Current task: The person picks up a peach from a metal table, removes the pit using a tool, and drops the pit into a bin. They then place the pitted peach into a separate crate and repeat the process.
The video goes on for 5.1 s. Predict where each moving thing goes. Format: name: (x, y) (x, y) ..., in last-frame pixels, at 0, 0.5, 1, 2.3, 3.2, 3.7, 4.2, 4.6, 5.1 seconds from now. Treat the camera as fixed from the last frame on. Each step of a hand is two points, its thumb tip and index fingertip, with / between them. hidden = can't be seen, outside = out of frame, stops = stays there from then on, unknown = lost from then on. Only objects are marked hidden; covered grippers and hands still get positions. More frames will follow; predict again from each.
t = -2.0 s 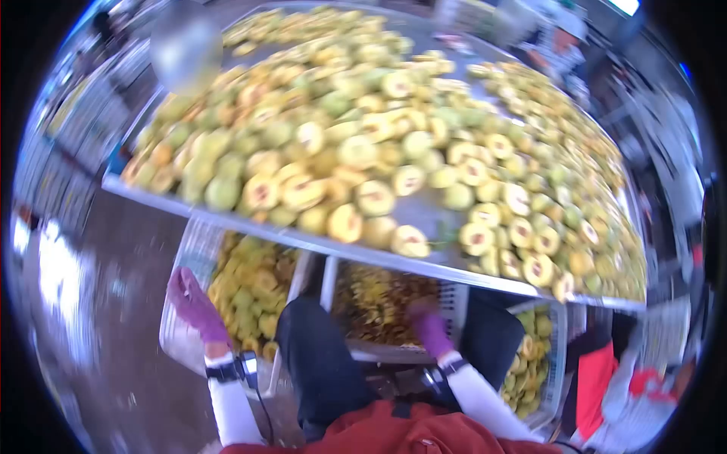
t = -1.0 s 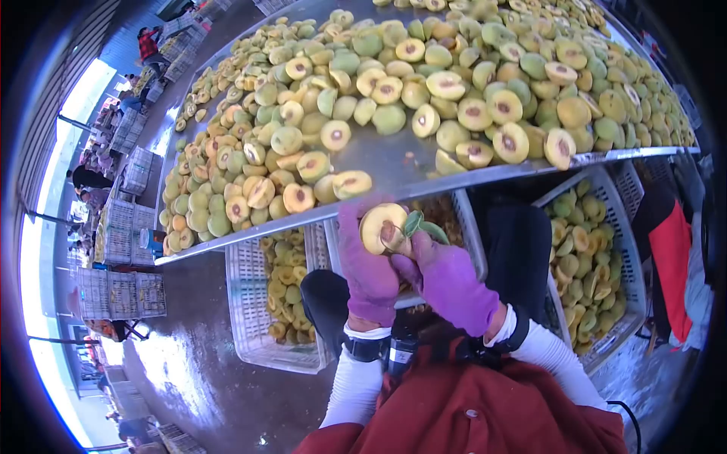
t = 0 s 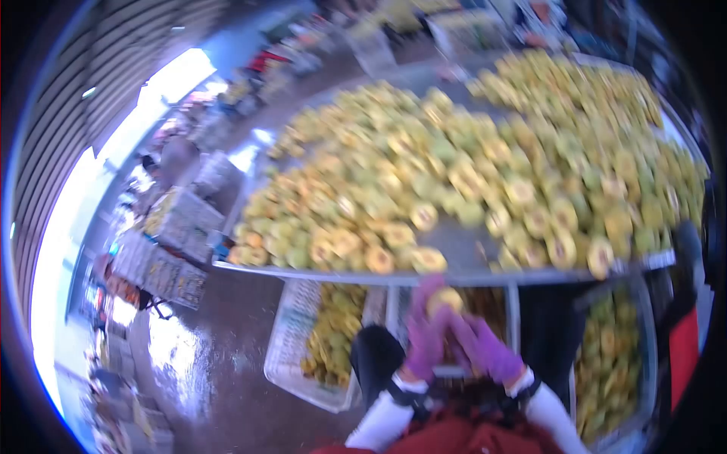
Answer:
pitting tool with wooden handle: hidden hidden hidden hidden (471, 332) (503, 292) (471, 322) (461, 331) (455, 331)
peach half: (444, 303) (449, 302) (452, 316) (331, 339) hidden hidden hidden hidden hidden
peach half: (472, 185) (472, 185) (472, 185) (472, 185) (472, 185) (469, 292) (443, 332) (439, 341) (431, 334)
left hand: (445, 305)/(438, 283) (453, 294)/(451, 290) (452, 308)/(453, 303) (324, 338)/(320, 327) (470, 190)/(464, 175) (474, 282)/(482, 244) (431, 304)/(450, 300) (446, 316)/(451, 321) (408, 321)/(432, 307)
right hand: (451, 321)/(445, 334) (458, 328)/(463, 345) (460, 345)/(467, 356) (486, 288)/(486, 289) (466, 339)/(474, 338) (492, 313)/(495, 309) (454, 333)/(462, 332) (450, 341)/(463, 333) (444, 338)/(447, 341)

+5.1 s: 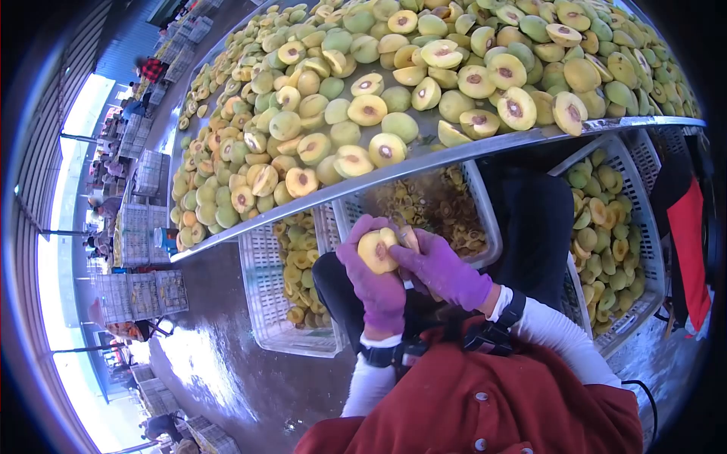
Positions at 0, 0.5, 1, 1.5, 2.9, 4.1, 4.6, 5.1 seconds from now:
pitting tool with wooden handle: (407, 239) (393, 255) (409, 243) (426, 217) (412, 238) (416, 245) (416, 243) (427, 236)
peach half: (378, 251) (381, 245) (349, 258) hidden hidden hidden hidden hidden
peach half: (367, 110) (367, 110) (367, 110) (367, 110) (388, 233) (402, 235) (363, 250) hidden
peach half: (387, 150) (387, 150) (387, 150) (387, 150) (387, 150) (387, 150) (387, 150) (369, 169)
left hand: (337, 247)/(369, 217) (337, 236)/(375, 226) (302, 252)/(335, 240) (355, 116)/(339, 92) (401, 223)/(392, 205) (391, 227)/(395, 212) (347, 235)/(344, 229) (423, 130)/(400, 106)
right hand: (395, 252)/(403, 253) (388, 275)/(397, 263) (417, 238)/(426, 259) (423, 224)/(428, 231) (413, 256)/(427, 243) (417, 262)/(416, 256) (418, 241)/(422, 271) (425, 247)/(433, 244)

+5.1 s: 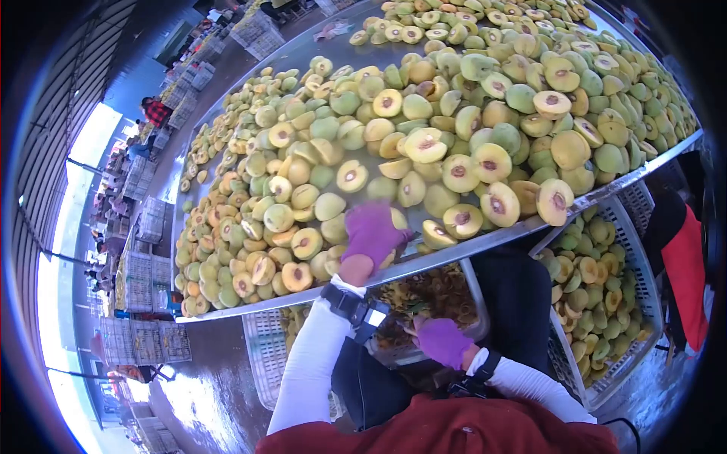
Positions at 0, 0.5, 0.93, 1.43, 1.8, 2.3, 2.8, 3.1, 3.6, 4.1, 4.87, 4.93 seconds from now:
pitting tool with wooden handle: (413, 326) (389, 338) (382, 340) (382, 342) (389, 343) (388, 361) (405, 318) (401, 309) (409, 319) (373, 335) stops
peach half: (355, 278) (334, 306) (360, 331) (369, 335) (374, 332) (372, 335) (320, 337) hidden hidden hidden hidden hidden
peach half: hidden hidden hidden hidden hidden hidden hidden hidden (309, 264) (360, 330) (367, 324) (369, 326)
left hand: (405, 234)/(383, 208) (318, 299)/(327, 277) (342, 332)/(341, 309) (357, 337)/(350, 313) (369, 336)/(365, 318) (357, 339)/(361, 324) (318, 330)/(302, 324) (317, 242)/(297, 234) (286, 263)/(306, 243) (351, 324)/(351, 304) (361, 315)/(371, 306) (362, 318)/(371, 308)
right hand: (411, 336)/(420, 332) (390, 355)/(403, 340) (388, 349)/(398, 345) (381, 353)/(394, 346) (387, 353)/(395, 362) (383, 353)/(390, 371) (405, 308)/(414, 327) (398, 315)/(408, 315) (407, 326)/(415, 325) (375, 349)/(385, 345) (373, 339)/(371, 340) (375, 341)/(374, 345)

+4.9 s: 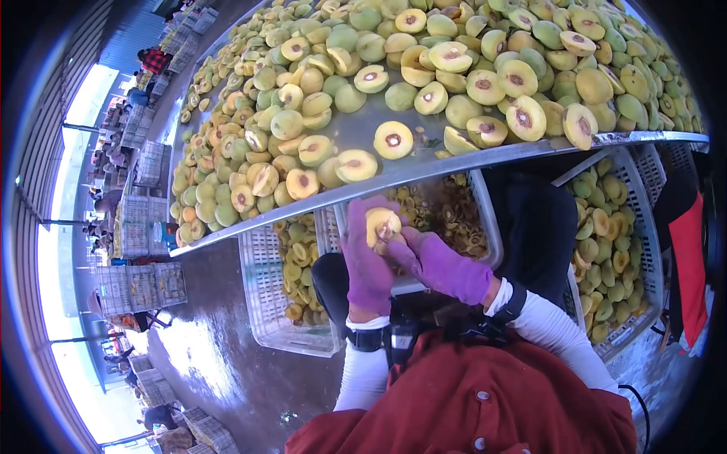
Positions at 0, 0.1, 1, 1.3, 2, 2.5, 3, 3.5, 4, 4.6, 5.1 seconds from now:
pitting tool with wooden handle: (394, 238) (395, 241) (406, 279) (414, 237) (420, 236) (443, 207) (392, 264) (406, 276) (417, 250) (392, 232) (383, 241)
peach half: (383, 226) (384, 230) (387, 251) (281, 230) hidden hidden hidden hidden hidden hidden hidden
peach half: (316, 150) (316, 150) (316, 150) (316, 150) (320, 154) (399, 192) (377, 249) (377, 257) hidden hidden hidden
peach half: hidden hidden hidden hidden hidden (327, 137) (327, 137) (327, 137) (313, 110) (320, 187) (374, 224)
left hand: (377, 213)/(387, 206) (378, 218)/(387, 210) (372, 239)/(378, 236) (293, 210)/(280, 213) (333, 136)/(316, 126) (399, 211)/(390, 167) (322, 247)/(368, 225) (325, 245)/(371, 238) (316, 112)/(298, 107) (314, 167)/(308, 147) (367, 217)/(361, 202)
right hand: (389, 244)/(385, 249) (391, 245)/(388, 254) (403, 258)/(411, 290) (409, 249)/(422, 244) (417, 242)/(423, 239) (437, 209)/(425, 222) (395, 279)/(407, 273) (399, 266)/(408, 292) (415, 254)/(422, 262) (393, 246)/(405, 238) (378, 254)/(393, 251)

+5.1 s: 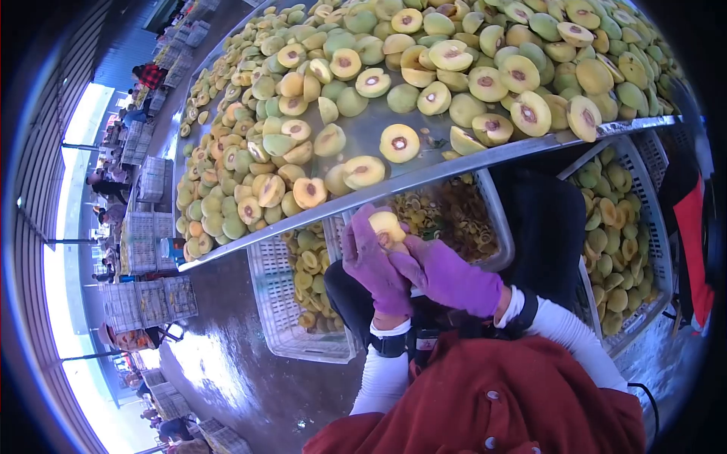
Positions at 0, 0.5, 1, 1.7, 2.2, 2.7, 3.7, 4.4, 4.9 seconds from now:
pitting tool with wooden handle: (396, 246) (429, 249) (436, 240) (399, 257) (437, 227) (460, 216) (403, 282) (429, 236) (432, 245)
peach half: (352, 102) (352, 102) (357, 95) (382, 250) (348, 201) hidden hidden hidden hidden
peach half: hidden hidden hidden hidden hidden (335, 115) (386, 253) hidden hidden
peach half: hidden hidden hidden hidden hidden hidden (283, 142) (296, 117) (295, 129)
left hand: (380, 224)/(372, 209) (300, 228)/(294, 226) (365, 110)/(349, 84) (403, 241)/(375, 217) (333, 193)/(338, 179) (343, 110)/(342, 104) (371, 251)/(376, 226) (298, 125)/(293, 113) (311, 143)/(306, 126)
right hand: (392, 260)/(407, 256) (424, 244)/(433, 269) (433, 247)/(443, 248) (400, 280)/(422, 261) (434, 242)/(443, 244) (458, 229)/(465, 232) (404, 285)/(397, 285) (431, 245)/(442, 244) (431, 256)/(441, 251)

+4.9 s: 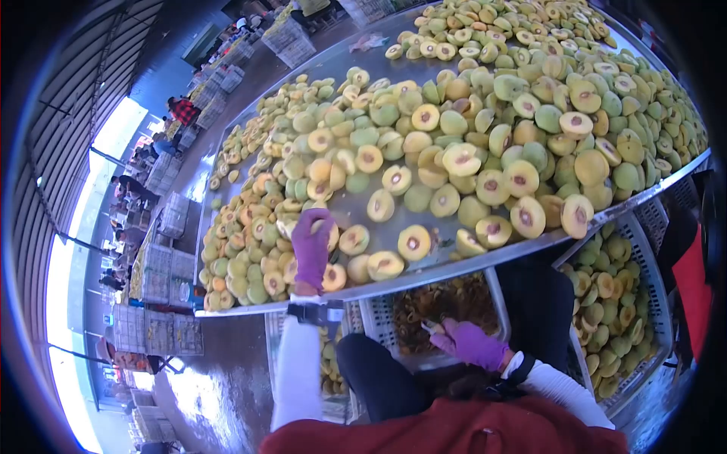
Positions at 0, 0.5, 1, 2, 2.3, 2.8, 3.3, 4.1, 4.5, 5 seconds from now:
pitting tool with wooden handle: (434, 330) (402, 347) (406, 358) (408, 236) (312, 262) hidden hidden (389, 309) (395, 359) (401, 357)
peach half: (324, 233) (384, 365) (390, 353) hidden hidden hidden hidden hidden hidden hidden
peach half: hidden hidden hidden hidden hidden hidden (400, 262) (376, 334) (383, 344) (389, 350)
left hand: (335, 236)/(332, 220) (348, 336)/(389, 318) (379, 334)/(385, 327) (286, 368)/(292, 363) (295, 351)/(300, 346) (290, 356)/(298, 350) (302, 354)/(300, 347) (366, 332)/(374, 313) (366, 339)/(376, 328) (365, 341)/(379, 334)
right hand: (432, 341)/(442, 335) (405, 360)/(419, 348) (404, 358)/(409, 369) (425, 255)/(398, 217) (319, 287)/(304, 234) (286, 239)/(281, 227) (350, 225)/(341, 216) (386, 327)/(394, 315) (401, 365)/(405, 356) (402, 367)/(414, 363)

